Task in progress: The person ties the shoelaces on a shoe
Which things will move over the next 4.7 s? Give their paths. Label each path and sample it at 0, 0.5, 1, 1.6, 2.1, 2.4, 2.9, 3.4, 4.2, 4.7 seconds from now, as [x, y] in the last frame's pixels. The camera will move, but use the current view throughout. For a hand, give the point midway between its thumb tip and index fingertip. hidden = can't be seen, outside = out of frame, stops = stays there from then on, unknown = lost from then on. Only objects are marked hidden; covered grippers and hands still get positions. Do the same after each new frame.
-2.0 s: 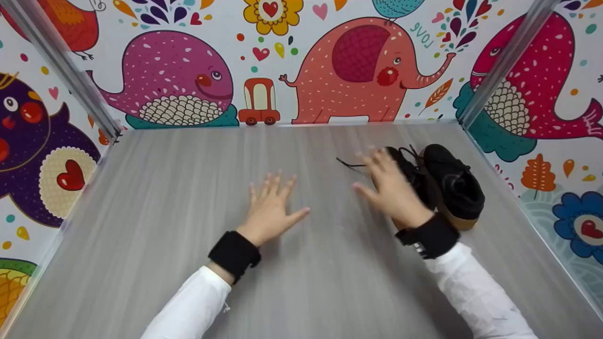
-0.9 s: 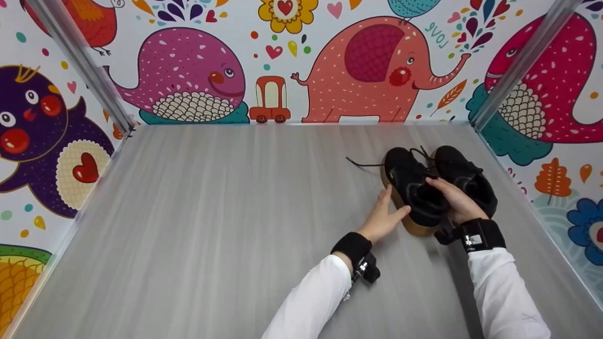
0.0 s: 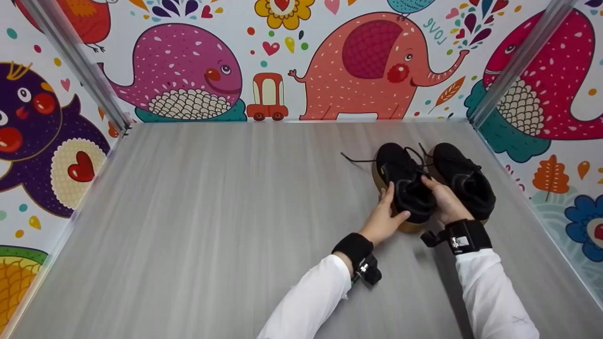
black shoe with brown sole and laces: [403, 186] [382, 186] [362, 191] [330, 206] [322, 219] [320, 225] stops
left hand: [401, 200] [377, 201] [356, 208] [322, 226] [311, 241] [308, 246] [309, 247] [302, 232] [317, 207] [320, 198]
right hand: [421, 179] [395, 182] [377, 185] [347, 197] [336, 211] [333, 215] [335, 217] [340, 209] [331, 199] [329, 191]

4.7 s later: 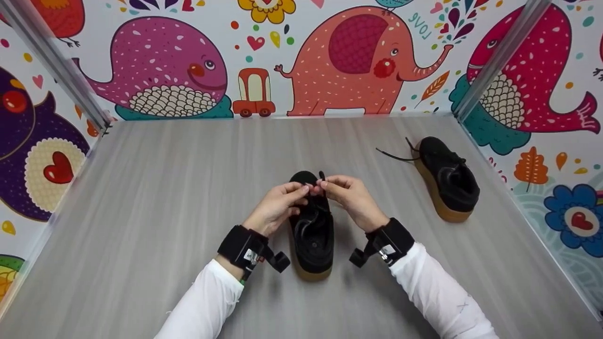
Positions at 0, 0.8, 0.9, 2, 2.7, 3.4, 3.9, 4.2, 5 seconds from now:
left hand: [309, 194] [309, 165] [312, 164] [333, 162] [310, 164] [313, 186] [299, 165] [282, 166] [268, 200]

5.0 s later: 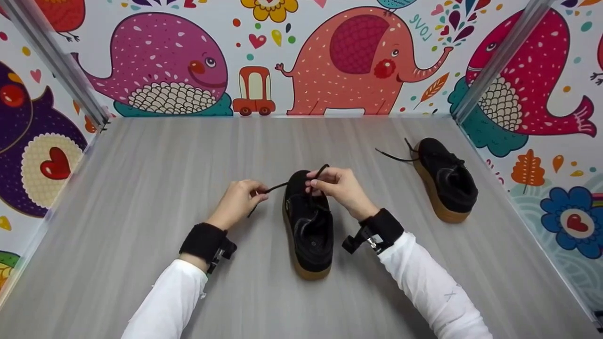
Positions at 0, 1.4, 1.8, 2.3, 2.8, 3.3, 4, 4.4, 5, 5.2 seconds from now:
left hand: [267, 198] [273, 192] [291, 193] [313, 204] [318, 213] [316, 213] [306, 201] [313, 208] [306, 203] [298, 199]

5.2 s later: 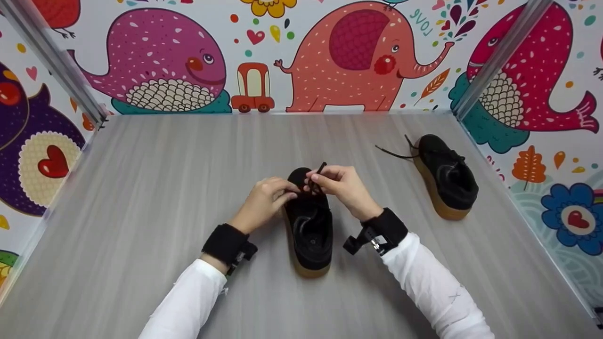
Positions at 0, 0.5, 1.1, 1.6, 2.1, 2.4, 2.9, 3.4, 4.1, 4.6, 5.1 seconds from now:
left hand: [297, 197] [271, 201] [253, 209] [240, 213] [229, 220] [223, 224] [214, 230] [212, 232] [230, 236] [236, 230] [287, 215]
right hand: [309, 181] [309, 182] [316, 184] [326, 189] [335, 192] [339, 194] [345, 199] [347, 203] [342, 201] [340, 204] [335, 198]

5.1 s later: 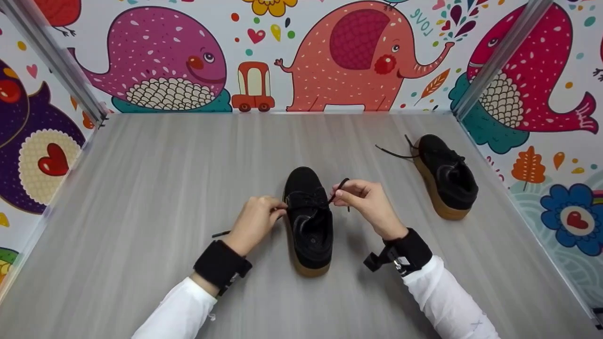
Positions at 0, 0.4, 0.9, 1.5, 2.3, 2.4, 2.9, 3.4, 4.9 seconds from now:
left hand: [286, 213] [295, 211] [295, 208] [300, 200] [317, 199] [318, 198] [320, 196] [320, 194] [315, 190]
right hand: [335, 197] [332, 196] [330, 191] [324, 187] [315, 184] [315, 184] [314, 183] [313, 184] [312, 197]

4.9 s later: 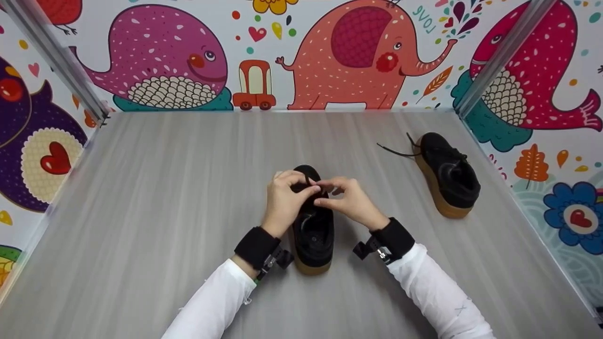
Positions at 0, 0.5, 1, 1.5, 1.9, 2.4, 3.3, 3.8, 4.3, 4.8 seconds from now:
left hand: [316, 189] [316, 189] [313, 187] [295, 185] [276, 188] [274, 202] [294, 196] [302, 200] [302, 193] [309, 191]

